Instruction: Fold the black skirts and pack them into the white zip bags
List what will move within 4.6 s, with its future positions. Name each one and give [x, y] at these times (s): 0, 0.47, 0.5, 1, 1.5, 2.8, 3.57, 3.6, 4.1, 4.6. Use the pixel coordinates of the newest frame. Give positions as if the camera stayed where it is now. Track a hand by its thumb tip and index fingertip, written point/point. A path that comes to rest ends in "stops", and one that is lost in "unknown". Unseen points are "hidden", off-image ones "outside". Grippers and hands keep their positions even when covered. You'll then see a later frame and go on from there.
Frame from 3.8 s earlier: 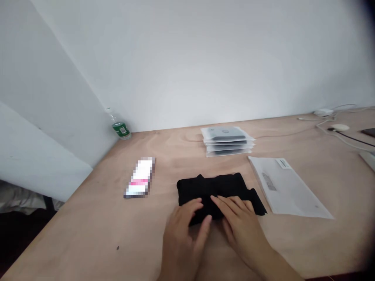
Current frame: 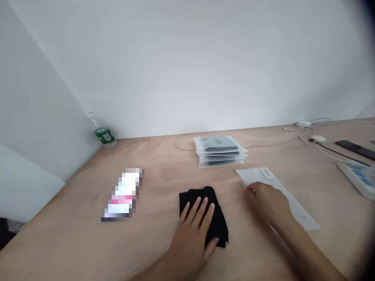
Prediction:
black skirt: [206, 215] [218, 253] [218, 253] [213, 242] [214, 239] [181, 203] [188, 202] [187, 203] [190, 207] [191, 207]
frosted zip bag with white label: [275, 195] [211, 195] [212, 196] [182, 185] [188, 186] [178, 203] [183, 204] [184, 204] [191, 209] [191, 207]
left hand: [214, 240]/[217, 207] [202, 229]/[212, 222] [200, 228]/[210, 219] [173, 207]/[182, 191] [184, 213]/[191, 197] [189, 246]/[205, 206] [198, 226]/[196, 231] [197, 227]/[195, 232] [161, 238]/[157, 229] [169, 235]/[164, 217]
right hand: [253, 191]/[250, 198] [217, 218]/[211, 227] [218, 218]/[211, 225] [213, 218]/[217, 206] [216, 209]/[220, 202] [192, 205]/[192, 198] [211, 203]/[202, 193] [205, 203]/[195, 192] [184, 230]/[176, 215] [178, 248]/[182, 254]

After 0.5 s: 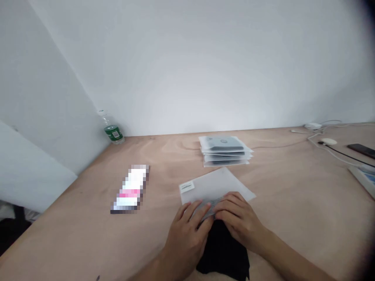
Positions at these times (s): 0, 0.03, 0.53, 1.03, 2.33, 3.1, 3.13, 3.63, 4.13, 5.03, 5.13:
black skirt: [223, 248] [223, 248] [217, 238] [218, 235] [187, 199] [193, 199] [192, 199] [195, 203] [196, 203] [200, 218] [200, 217]
frosted zip bag with white label: [216, 193] [216, 194] [188, 182] [193, 183] [183, 199] [188, 200] [189, 200] [196, 206] [196, 203] [201, 221] [200, 219]
left hand: [206, 225]/[216, 218] [204, 223]/[214, 216] [179, 203]/[188, 188] [189, 209]/[196, 194] [194, 241]/[210, 203] [202, 222]/[200, 227] [201, 223]/[200, 227] [167, 232]/[163, 223] [174, 229]/[170, 211] [167, 234]/[163, 221] [180, 226]/[180, 208]
right hand: [222, 215]/[215, 223] [222, 214]/[216, 222] [218, 216]/[221, 204] [221, 206]/[224, 200] [197, 202]/[196, 195] [216, 200]/[207, 190] [209, 200]/[200, 189] [189, 226]/[181, 211] [184, 241]/[187, 247] [236, 242]/[236, 233] [222, 235]/[216, 213]

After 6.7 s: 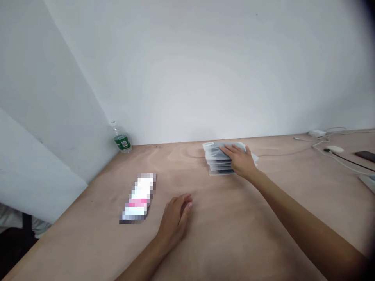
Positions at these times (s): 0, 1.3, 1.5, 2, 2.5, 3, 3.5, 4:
left hand: [190, 203]/[192, 196] [201, 219]/[203, 199] unknown
right hand: [236, 154]/[222, 146] [207, 222]/[200, 198] [208, 222]/[200, 198] [208, 221]/[201, 200] stops

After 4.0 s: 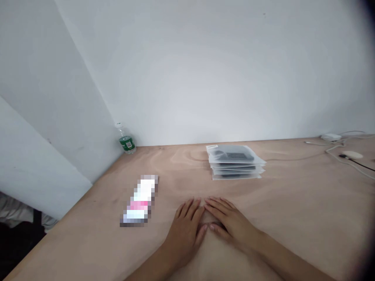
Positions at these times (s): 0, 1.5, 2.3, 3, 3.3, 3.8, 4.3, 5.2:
black skirt: [233, 154] [233, 154] [233, 154] [233, 154] [232, 154] [230, 170] [223, 253] [214, 239]
frosted zip bag with white label: [234, 154] [234, 154] [234, 154] [234, 154] [233, 155] [228, 176] [224, 252] [218, 239]
left hand: [204, 226]/[206, 209] [204, 226]/[207, 208] [204, 226]/[205, 208] [202, 226]/[205, 211] [202, 227]/[206, 212] [202, 225]/[205, 213] [195, 203]/[196, 208] [188, 198]/[182, 210]

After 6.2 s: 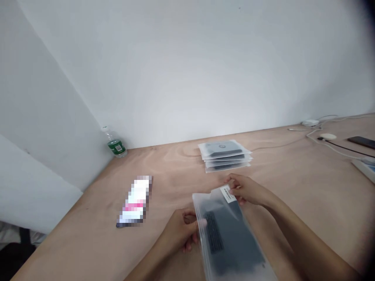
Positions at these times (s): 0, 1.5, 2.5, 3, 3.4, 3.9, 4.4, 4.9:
black skirt: [231, 240] [203, 216] [207, 220] [201, 228] [203, 252] [208, 248] [208, 241] [207, 241]
frosted zip bag with white label: [231, 237] [288, 206] stops
left hand: [209, 221]/[206, 222] [180, 241]/[186, 231] [157, 248]/[149, 251] [139, 262]/[141, 242] unknown
right hand: [231, 193]/[226, 186] [235, 201]/[234, 193] [267, 222]/[261, 216] [283, 241]/[287, 252] [286, 276]/outside [243, 198]/[231, 182] [230, 199]/[226, 185] [211, 215]/[212, 190]

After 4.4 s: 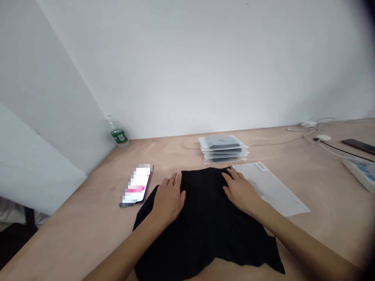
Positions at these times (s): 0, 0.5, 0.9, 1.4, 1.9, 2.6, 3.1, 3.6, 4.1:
frosted ROCKBROS zip bag: [221, 142] [221, 142] [221, 142] [223, 142] [221, 219] [206, 235] [194, 194] [217, 213] [238, 200]
black skirt: hidden hidden hidden hidden [222, 220] [206, 236] [194, 195] [218, 215] [191, 209]
left hand: [184, 189]/[182, 173] [191, 204]/[184, 185] [205, 196]/[198, 177] [206, 197]/[198, 177] [178, 170]/[180, 170] [183, 185]/[179, 198] [156, 192]/[163, 191] [188, 208]/[186, 197] [188, 201]/[183, 202]
right hand: [225, 186]/[222, 174] [206, 199]/[209, 179] [216, 164]/[213, 166] [225, 146]/[223, 147] [229, 188]/[226, 190] [209, 197]/[215, 206] [242, 181]/[223, 180] [228, 213]/[219, 200] [252, 182]/[241, 188]

